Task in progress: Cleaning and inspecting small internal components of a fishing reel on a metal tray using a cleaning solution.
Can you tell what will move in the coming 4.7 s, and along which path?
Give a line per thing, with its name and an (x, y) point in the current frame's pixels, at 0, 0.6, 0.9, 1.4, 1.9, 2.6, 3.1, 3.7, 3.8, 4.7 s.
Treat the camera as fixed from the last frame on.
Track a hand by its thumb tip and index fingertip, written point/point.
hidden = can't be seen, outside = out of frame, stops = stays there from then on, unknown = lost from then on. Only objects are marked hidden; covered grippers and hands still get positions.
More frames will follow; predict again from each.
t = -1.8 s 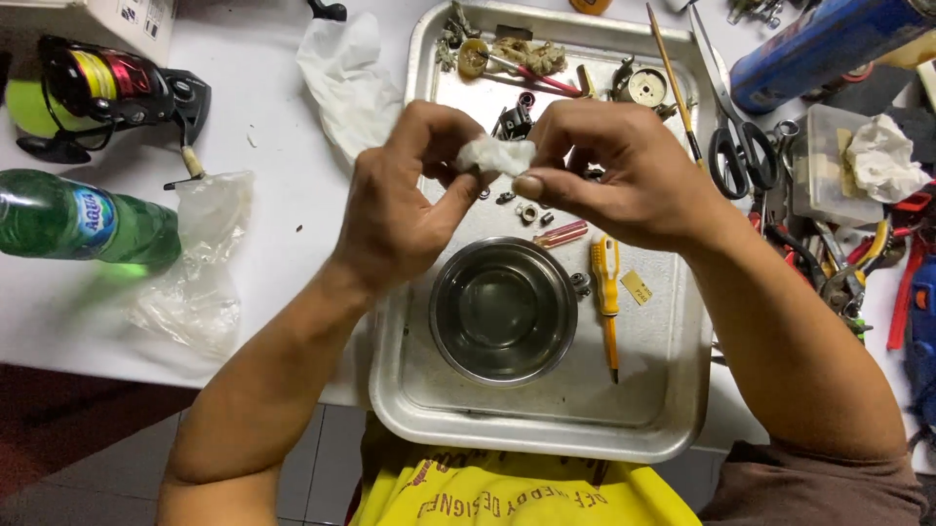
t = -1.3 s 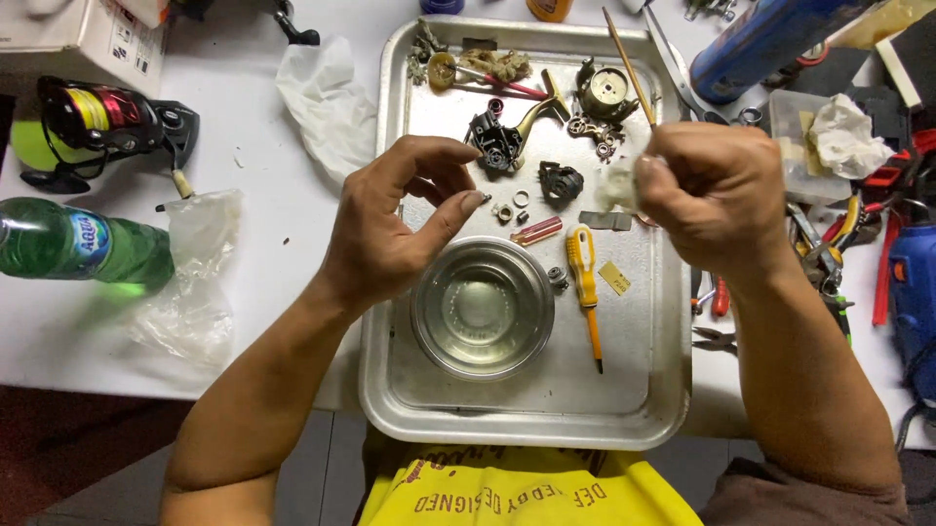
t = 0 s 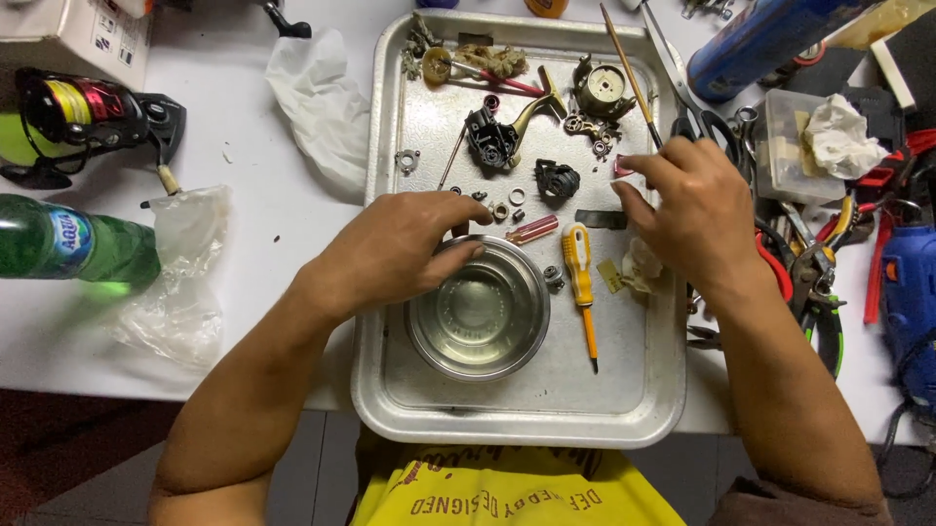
small metal ball bearing: hidden hidden (556, 220) (532, 301) (524, 304) (508, 283) (497, 303) (495, 309) (495, 309) hidden
left hand: (475, 250)/(487, 225) (468, 240)/(476, 214) (466, 234)/(473, 211) (512, 306)/(510, 284) (519, 309)/(523, 303) (501, 286)/(504, 272) (471, 268)/(459, 237) (464, 256)/(463, 239) (461, 254)/(463, 238) (456, 244)/(441, 226)
right hand: (621, 185)/(626, 167) (600, 157)/(608, 143) (561, 227)/(559, 214) (530, 300)/(528, 283) (535, 311)/(528, 298) (512, 285)/(502, 278) (511, 311)/(504, 291) (521, 298)/(527, 282) (512, 318)/(518, 311) (502, 281)/(508, 262)

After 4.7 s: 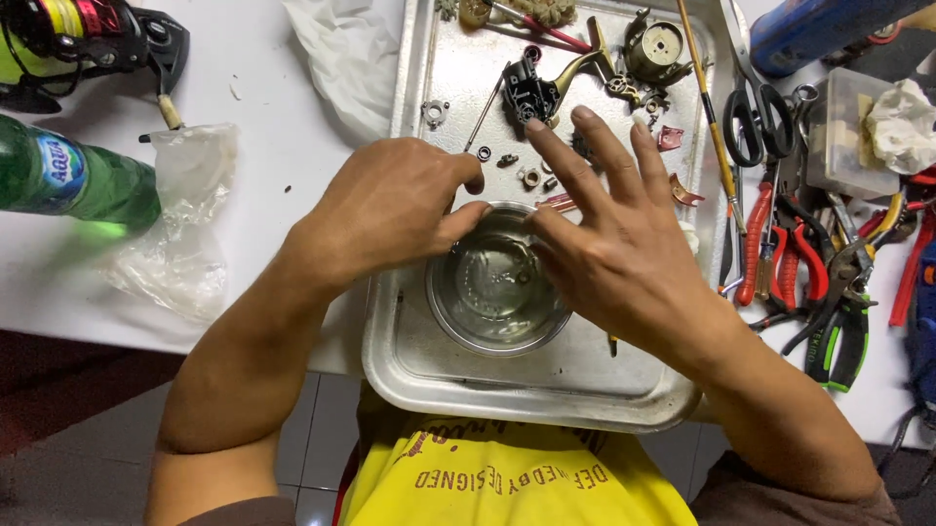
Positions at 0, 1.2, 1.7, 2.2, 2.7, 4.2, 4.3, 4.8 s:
left hand: (486, 208)/(469, 188) (484, 217)/(470, 208) (485, 220)/(473, 210) (484, 219)/(472, 209) (484, 212)/(474, 201) stops
right hand: (533, 252)/(541, 232) (540, 346)/(514, 277) (548, 334)/(517, 264) (540, 345)/(511, 273) (536, 389)/(504, 285) (534, 396)/(512, 291) (534, 401)/(510, 293) (531, 402)/(507, 303)

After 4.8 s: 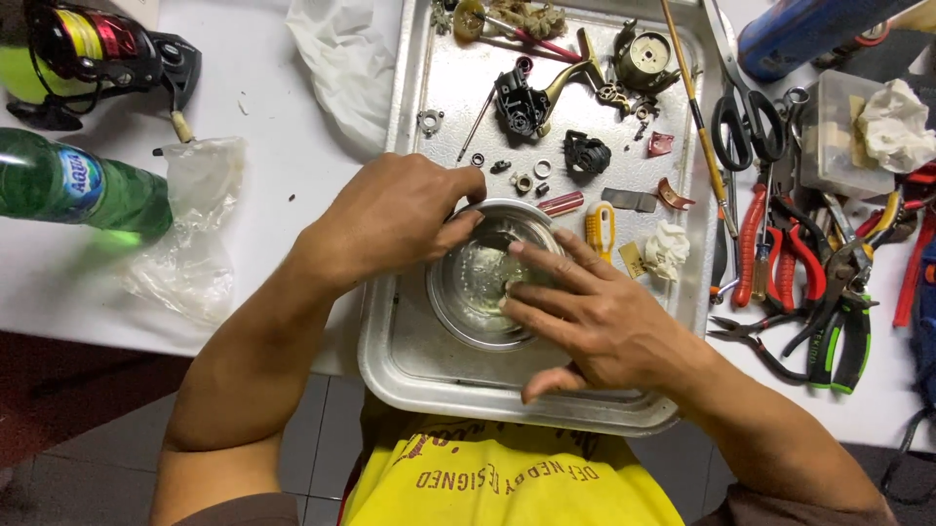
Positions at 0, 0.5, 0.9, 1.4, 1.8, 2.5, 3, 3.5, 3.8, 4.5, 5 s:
small metal ball bearing: (507, 289) (515, 276) (515, 276) (506, 291) (508, 293) (516, 271) (505, 291) (513, 277) (506, 291) stops
right hand: (526, 402)/(504, 306) (527, 391)/(509, 296) (521, 387)/(513, 295) (523, 405)/(505, 311) (521, 406)/(506, 310) (515, 387)/(514, 293) (518, 409)/(503, 312) (518, 387)/(506, 293) (517, 401)/(504, 306) (518, 390)/(503, 296) (516, 400)/(501, 304)

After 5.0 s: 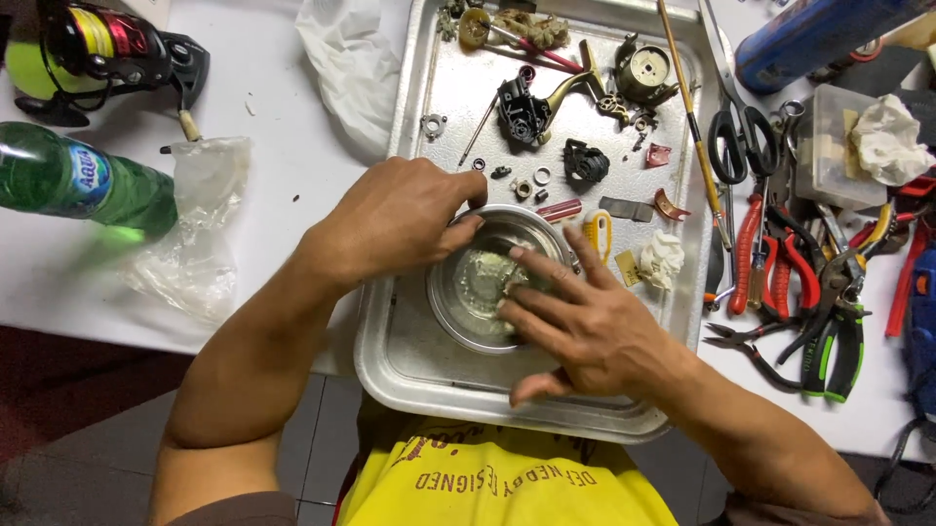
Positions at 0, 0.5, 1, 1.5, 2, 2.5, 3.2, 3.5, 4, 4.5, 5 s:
small metal ball bearing: (507, 291) (513, 281) (504, 293) (521, 267) (516, 267) (505, 300) (517, 268) (516, 266) (519, 273) (507, 271) (528, 259)
left hand: (478, 222)/(467, 210) (477, 222)/(466, 210) (476, 221)/(468, 208) (477, 224)/(467, 211) (478, 225)/(468, 210) (477, 222)/(467, 207) (478, 225)/(466, 211) (476, 224)/(466, 207) (476, 225)/(462, 204) (482, 220)/(478, 180) (525, 271)/(554, 223)
right hand: (514, 402)/(500, 308) (513, 390)/(505, 298) (514, 412)/(498, 311) (555, 372)/(538, 271) (550, 342)/(517, 263) (521, 396)/(494, 317) (557, 362)/(524, 260) (537, 345)/(518, 264) (519, 287)/(534, 283) (509, 290)/(519, 269) (542, 265)/(543, 246)

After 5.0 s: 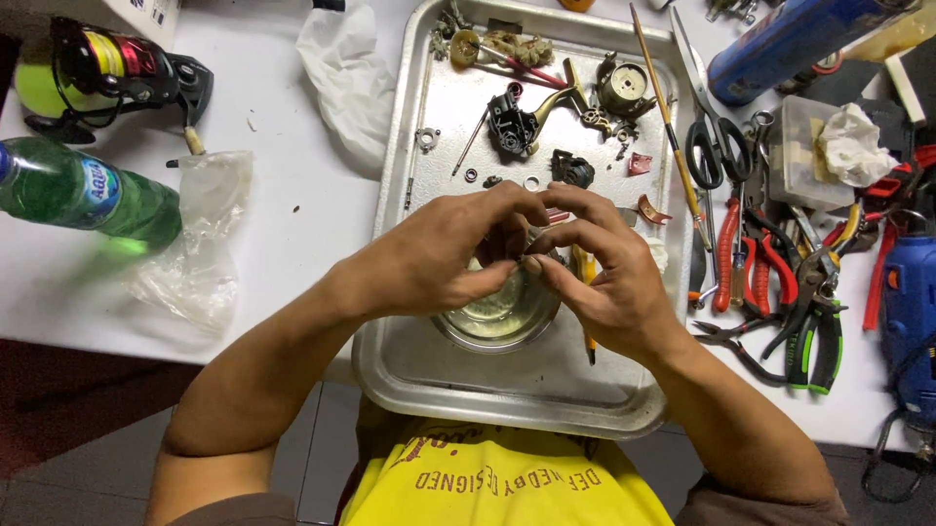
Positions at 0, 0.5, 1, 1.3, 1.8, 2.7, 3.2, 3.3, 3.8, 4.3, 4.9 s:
small metal ball bearing: (522, 260) (519, 254) (517, 252) (516, 250) (514, 249) (522, 230) (535, 246) (526, 237) (526, 230) (530, 238) (525, 224)
left hand: (519, 271)/(545, 224) (505, 261)/(547, 191) (500, 258)/(540, 184) (505, 261)/(540, 187) (504, 260)/(539, 186) (511, 239)/(525, 154) (524, 255)/(541, 173) (522, 244)/(531, 160) (527, 238)/(525, 159) (526, 248)/(533, 167) (522, 233)/(517, 155)
right hand: (535, 265)/(536, 247) (549, 311)/(547, 263) (570, 312)/(558, 257) (566, 323)/(553, 254) (573, 328)/(544, 252) (580, 364)/(574, 238) (575, 369)/(575, 234) (575, 367)/(573, 237) (562, 369)/(567, 239) (562, 366)/(564, 235) (559, 362)/(566, 228)

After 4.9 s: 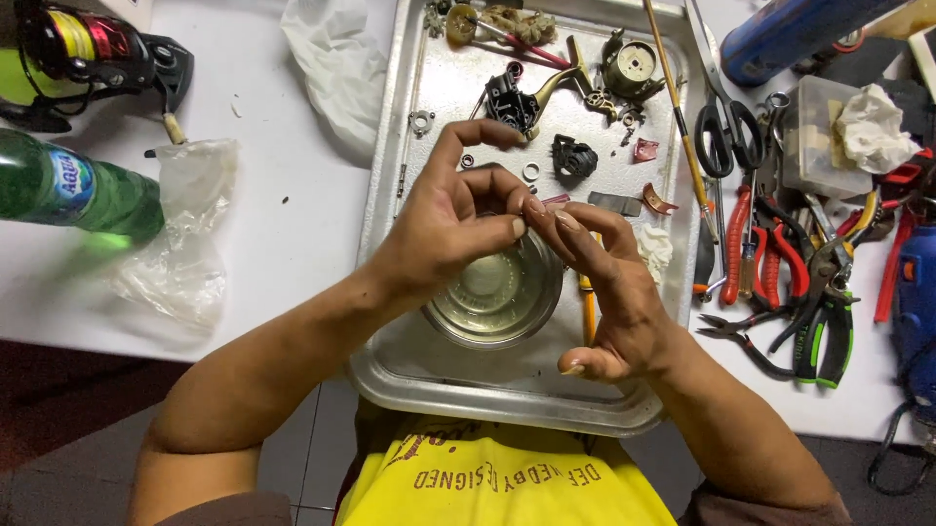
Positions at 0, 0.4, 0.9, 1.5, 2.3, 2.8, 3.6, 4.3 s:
left hand: (520, 229)/(514, 144) (531, 246)/(531, 156) (520, 209)/(499, 128) (514, 228)/(515, 142) (523, 247)/(531, 160) (522, 249)/(533, 160) (516, 242)/(526, 154) (519, 242)/(531, 156)
right hand: (560, 366)/(567, 225) (561, 365)/(561, 225) (558, 364)/(570, 227) (590, 353)/(592, 219) (570, 368)/(545, 230) (575, 367)/(551, 231) (580, 361)/(547, 231) (585, 361)/(544, 234)

